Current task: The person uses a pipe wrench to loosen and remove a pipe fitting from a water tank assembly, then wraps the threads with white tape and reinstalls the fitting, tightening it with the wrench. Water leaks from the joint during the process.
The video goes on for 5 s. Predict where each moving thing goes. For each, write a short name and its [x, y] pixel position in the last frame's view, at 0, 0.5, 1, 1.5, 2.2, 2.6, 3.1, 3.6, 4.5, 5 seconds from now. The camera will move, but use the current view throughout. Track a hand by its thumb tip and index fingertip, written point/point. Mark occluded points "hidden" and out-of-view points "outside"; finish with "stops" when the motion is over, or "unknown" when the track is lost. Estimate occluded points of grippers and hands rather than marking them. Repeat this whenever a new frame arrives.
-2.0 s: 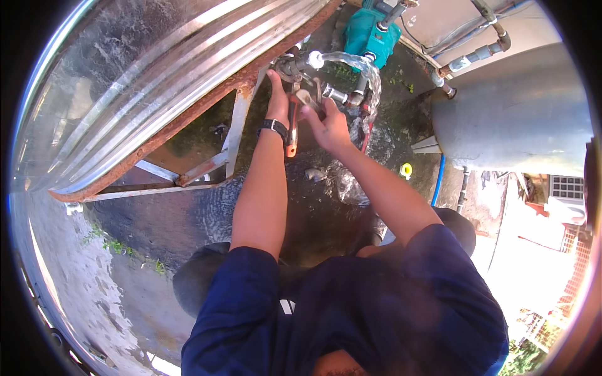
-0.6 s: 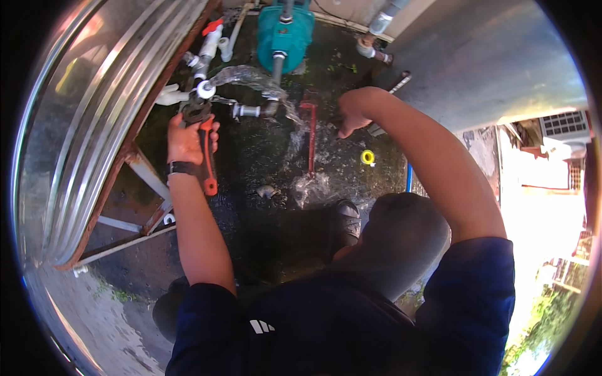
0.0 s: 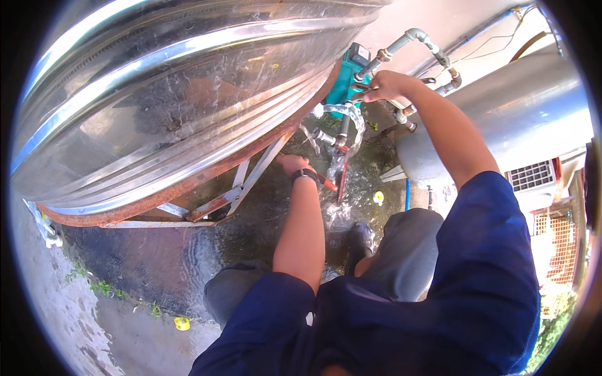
orange and black pipe wrench: [317, 176] [287, 173] [293, 181] [291, 185] [294, 177] [320, 170] [436, 85] [380, 82] [331, 93] [334, 95]
dark steel wrench: [400, 84] [348, 85] [306, 78] [315, 91] [328, 111] [305, 107] stops
left hand: [277, 157]/[292, 157] [260, 152]/[275, 156] [265, 169]/[277, 170] [265, 170]/[277, 173] [271, 160]/[281, 165] [297, 163]/[298, 177] [403, 40]/[399, 58] [298, 88]/[282, 95] [291, 77]/[272, 84] [298, 84]/[275, 93]
right hand: [366, 100]/[378, 92] [326, 104]/[324, 88] [298, 102]/[296, 101] [316, 104]/[315, 105] [315, 108]/[308, 111] [350, 76]/[343, 78] [405, 90]/[385, 99] [363, 100]/[360, 103] [329, 106]/[331, 105] [331, 111]/[335, 111]

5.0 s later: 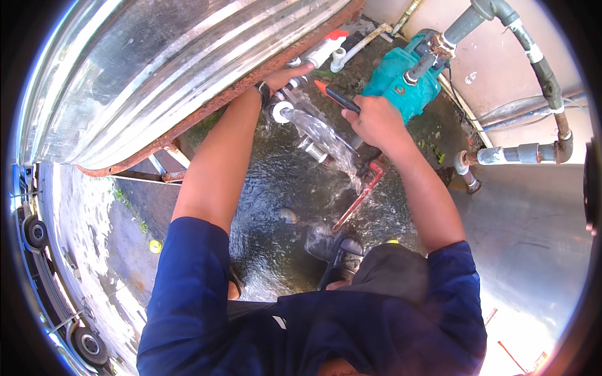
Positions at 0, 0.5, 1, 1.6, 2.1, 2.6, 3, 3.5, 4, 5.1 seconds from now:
orange and black pipe wrench: [334, 94] [334, 98] [323, 90] [343, 112] [343, 112] [343, 112] [343, 112] [322, 88] [324, 81] [330, 86]
dark steel wrench: [301, 102] [301, 102] [301, 102] [306, 89] [314, 91] [329, 101] [325, 92] [309, 92] [307, 88] [312, 99]
left hand: [315, 68]/[301, 74] [309, 63]/[304, 75] [308, 65]/[301, 73] [297, 73]/[295, 76] [284, 80]/[298, 83] [252, 116]/[272, 112] [340, 111]/[354, 122] [346, 79]/[349, 82] [346, 78]/[353, 85] [355, 89]/[368, 96]
right hand: [347, 116]/[359, 117] [358, 120]/[366, 119] [307, 117]/[312, 114] [324, 97]/[329, 96] [330, 94]/[334, 98] [331, 92]/[331, 102] [332, 83]/[337, 99] [373, 104]/[373, 122] [368, 93]/[371, 117] [373, 110]/[377, 121]

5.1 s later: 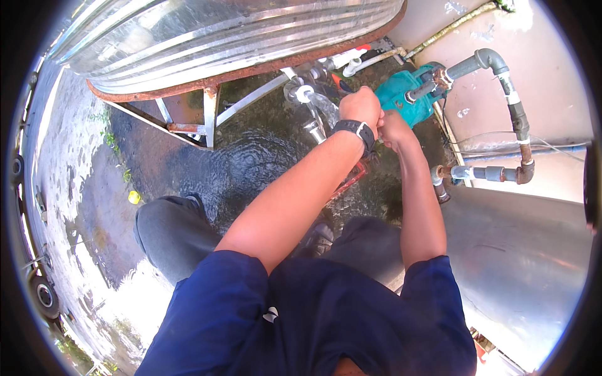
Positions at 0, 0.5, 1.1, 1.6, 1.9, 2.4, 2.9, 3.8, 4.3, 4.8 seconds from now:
orange and black pipe wrench: [343, 86] [344, 85] [337, 101] [331, 104] [328, 102] [334, 96] [336, 97] [334, 95] [333, 97] [330, 98]
dark steel wrench: [331, 90] [332, 90] [327, 98] [323, 93] [320, 92] [317, 100] [324, 112] [316, 117] [327, 116] [318, 89]
elbow pipe fitting with white-taped end: [298, 92] [298, 92] [298, 92] [298, 92] [298, 92] [298, 92] [302, 102] [298, 112] [309, 87] [309, 84]
left hand: [366, 93]/[375, 101] [375, 101]/[380, 114] [330, 95]/[344, 106] [322, 106]/[339, 110] [325, 111]/[335, 113] [310, 107]/[332, 114] [317, 112]/[335, 133] [320, 123]/[330, 141] [315, 105]/[331, 106] [317, 85]/[325, 95]
right hand: [373, 114]/[375, 124] [371, 99]/[374, 124] [345, 105]/[355, 123] [343, 103]/[345, 126] [340, 103]/[342, 136] [344, 91]/[348, 127] [346, 93]/[356, 131] [346, 88]/[349, 125] [340, 99]/[350, 134] [337, 101]/[347, 136]

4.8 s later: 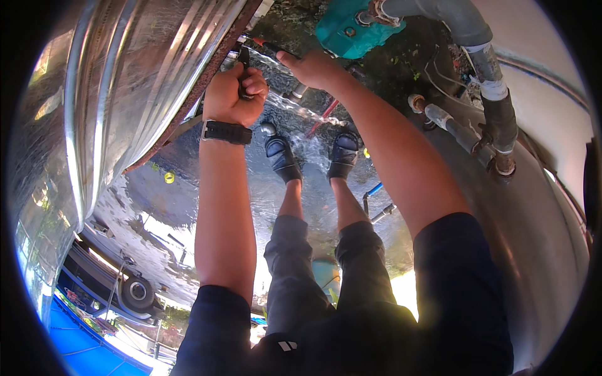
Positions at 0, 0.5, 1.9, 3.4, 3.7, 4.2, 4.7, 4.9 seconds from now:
orange and black pipe wrench: [272, 48] [272, 48] [276, 49] [279, 34] [277, 33] [274, 36] [275, 35] [278, 32]
dark steel wrench: [244, 68] [247, 60] [268, 88] [285, 41] stops
elbow pipe fitting with white-taped end: [231, 73] [230, 71] [234, 74] [244, 67] stops
left hand: [240, 65]/[254, 68] [261, 65]/[264, 70] [258, 71]/[280, 79] [271, 77]/[268, 72] [278, 76]/[271, 76] [277, 74]/[270, 75] [284, 76]/[271, 76] [277, 77]/[269, 74]
right hand: [275, 55]/[305, 77] [280, 50]/[300, 73] [276, 64]/[296, 66] [299, 61]/[315, 47] [298, 59]/[316, 44] [297, 58]/[314, 55] [299, 59]/[316, 56] [301, 58]/[314, 45]

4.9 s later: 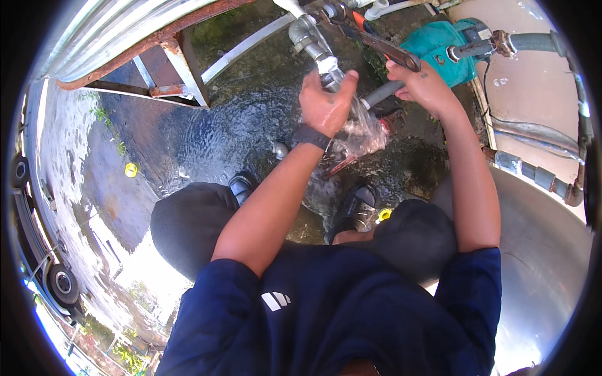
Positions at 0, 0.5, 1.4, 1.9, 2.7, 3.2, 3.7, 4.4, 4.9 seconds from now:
dark steel wrench: [374, 41] [370, 41] [364, 40] [362, 41] [352, 31] [355, 34] [356, 33] [354, 35] [356, 40]
left hand: [348, 74]/[331, 71] [321, 74]/[324, 73] [320, 71]/[319, 65] [349, 49]/[311, 36] [391, 28]/[393, 33] [395, 51]/[393, 51] [400, 34]/[381, 47] [395, 39]/[378, 50] [390, 44]/[385, 57]
right hand: [387, 62]/[391, 62] [386, 62]/[394, 74] [381, 65]/[393, 67] [385, 63]/[396, 69] [406, 51]/[402, 80] [412, 61]/[406, 70] [417, 57]/[408, 67] [413, 51]/[406, 70] [406, 42]/[407, 70]

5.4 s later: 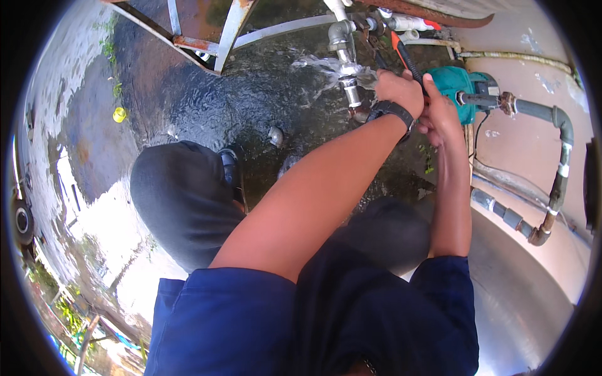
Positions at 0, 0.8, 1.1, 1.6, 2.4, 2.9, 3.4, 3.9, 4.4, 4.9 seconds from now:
orange and black pipe wrench: [405, 58] [403, 54] [403, 56] [404, 56] [404, 58] [405, 61] [403, 60] [392, 70] [376, 28] [371, 25]
dark steel wrench: [380, 62] [384, 61] [386, 62] [383, 66] [378, 62] [383, 67] [389, 89] [370, 69] [293, 108] [290, 98]
left hand: [406, 76]/[390, 80] [418, 75]/[406, 82] [413, 74]/[394, 84] [401, 72]/[397, 85] [399, 72]/[396, 85] [398, 69]/[391, 84] [376, 35]/[385, 54] [351, 19]/[367, 32] [283, 48]/[296, 67] [289, 96]/[281, 107]
right hand: [427, 76]/[422, 102] [422, 75]/[416, 94] [419, 65]/[408, 87] [418, 65]/[409, 89] [421, 65]/[418, 94] [422, 69]/[414, 96] [415, 73]/[409, 97] [394, 87]/[401, 97] [374, 42]/[375, 42] [374, 36]/[379, 33]

